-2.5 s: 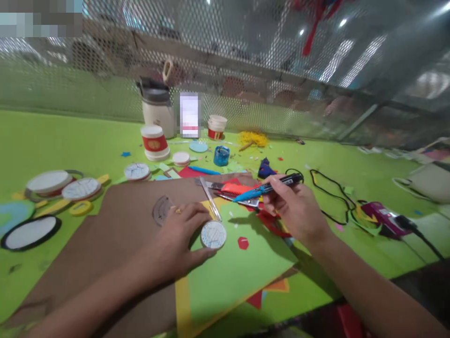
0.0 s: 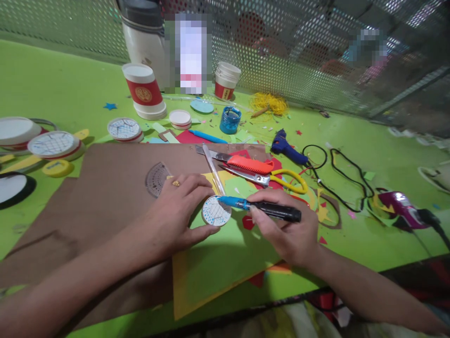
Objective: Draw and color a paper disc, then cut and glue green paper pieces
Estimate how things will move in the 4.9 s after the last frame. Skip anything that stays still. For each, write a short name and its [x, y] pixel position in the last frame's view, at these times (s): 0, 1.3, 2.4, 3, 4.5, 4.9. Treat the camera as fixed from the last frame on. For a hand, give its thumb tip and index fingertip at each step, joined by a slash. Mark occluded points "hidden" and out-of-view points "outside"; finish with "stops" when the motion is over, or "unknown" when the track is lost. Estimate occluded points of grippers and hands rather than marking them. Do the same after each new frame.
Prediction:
black marker with blue tip: [259, 207] [260, 211] [257, 208] [249, 209] [255, 209] [270, 202]
right hand: [250, 210]/[247, 205] [252, 214]/[248, 209] [249, 211]/[247, 205] [242, 215]/[239, 206] [247, 211]/[245, 207] [260, 203]/[259, 198]

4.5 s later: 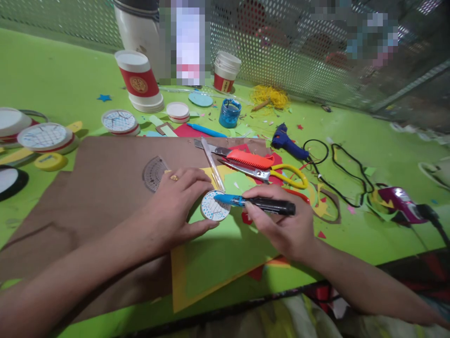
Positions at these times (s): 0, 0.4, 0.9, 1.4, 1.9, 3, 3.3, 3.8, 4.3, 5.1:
black marker with blue tip: [255, 204] [270, 196] [258, 200] [260, 199] [256, 200] [257, 201] [256, 201] [255, 201] [260, 197] [268, 196]
right hand: [247, 206]/[244, 201] [260, 198]/[259, 192] [250, 203]/[247, 199] [251, 200]/[249, 195] [249, 203]/[246, 199] [249, 203]/[247, 199] [249, 204]/[247, 199] [248, 204]/[246, 199] [251, 200]/[250, 194] [259, 197]/[259, 191]

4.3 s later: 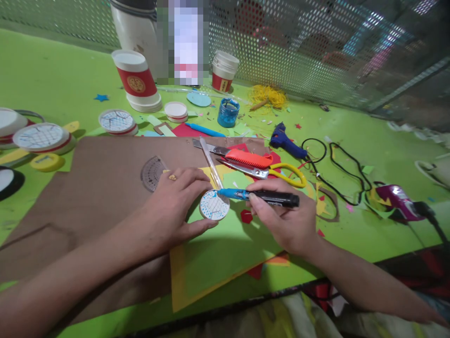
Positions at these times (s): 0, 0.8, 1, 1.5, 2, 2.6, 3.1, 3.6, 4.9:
white patterned paper disc: [214, 205] [214, 205] [214, 204] [215, 205] [215, 204] [214, 205] [215, 205] [211, 199] [229, 200]
black marker with blue tip: [258, 196] [266, 195] [265, 195] [264, 196] [265, 199] [255, 202] [266, 200] [301, 181] [292, 174]
left hand: [215, 219]/[214, 192] [215, 219]/[214, 192] [216, 218]/[213, 192] [215, 218]/[214, 192] [215, 218]/[214, 193] [216, 218]/[214, 193] [215, 219]/[214, 193] [217, 224]/[212, 186] [219, 217]/[226, 170]
right hand: [249, 199]/[248, 193] [258, 196]/[257, 191] [255, 197]/[254, 192] [254, 198]/[253, 193] [255, 201]/[253, 196] [246, 205]/[244, 200] [255, 201]/[254, 196] [287, 187]/[286, 167] [273, 174]/[265, 163]

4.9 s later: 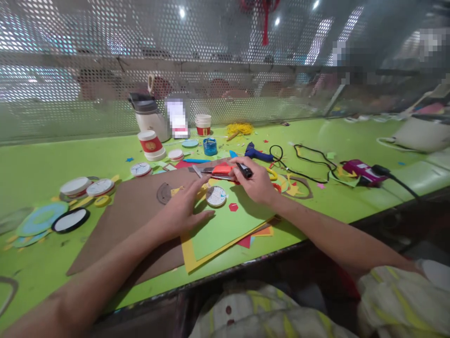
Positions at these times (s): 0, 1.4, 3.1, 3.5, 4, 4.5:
white patterned paper disc: [216, 196] [205, 195] stops
black marker with blue tip: [240, 164] [216, 131] [220, 118] stops
left hand: [211, 210]/[209, 177] [208, 203]/[208, 175] [209, 202]/[204, 171] [207, 203]/[205, 165] [210, 204]/[208, 168] [211, 204]/[209, 169]
right hand: [234, 169]/[229, 165] [207, 127]/[209, 127] [216, 124]/[218, 122] [215, 190]/[208, 186] [218, 192]/[213, 197] [218, 193]/[214, 195]

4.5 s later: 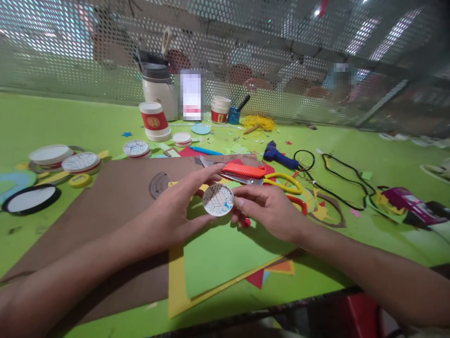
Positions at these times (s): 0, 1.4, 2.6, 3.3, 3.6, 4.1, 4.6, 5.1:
white patterned paper disc: [218, 200] [215, 200] [215, 206] [207, 190] [204, 189] [173, 154] [180, 170] [184, 177]
green paper sheet: [231, 242] [231, 242] [231, 242] [231, 242] [231, 242] [232, 223] [222, 237] [226, 239]
left hand: [218, 214]/[226, 167] [219, 215]/[214, 191] [225, 225]/[216, 198] [203, 190]/[222, 189] [200, 197]/[218, 185] [169, 137]/[187, 152] [192, 179]/[184, 161] [195, 185]/[186, 151]
right hand: [232, 202]/[223, 202] [234, 205]/[226, 185] [236, 193]/[229, 185] [241, 189]/[232, 189] [238, 199]/[229, 198] [228, 226]/[217, 208] [208, 290]/[201, 253] [209, 285]/[203, 255]

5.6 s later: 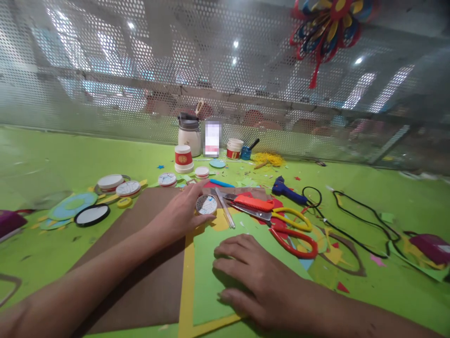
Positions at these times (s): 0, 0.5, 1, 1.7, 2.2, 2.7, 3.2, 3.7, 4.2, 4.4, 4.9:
white patterned paper disc: [206, 205] [210, 203] [209, 202] [208, 206] [176, 184] [194, 193] [212, 202] [213, 201] stops
left hand: [212, 215]/[209, 181] [216, 212]/[214, 184] [215, 207]/[210, 183] [210, 212]/[217, 193] [185, 195]/[191, 180] unknown
right hand: [220, 299]/[213, 274] [219, 298]/[212, 276] [224, 286]/[214, 267] [223, 296]/[211, 265] [216, 311]/[202, 281] [214, 316]/[201, 288] [218, 297]/[210, 282] [262, 211]/[252, 207] [287, 193]/[280, 191] [292, 199]/[286, 193] [285, 311]/[268, 271]

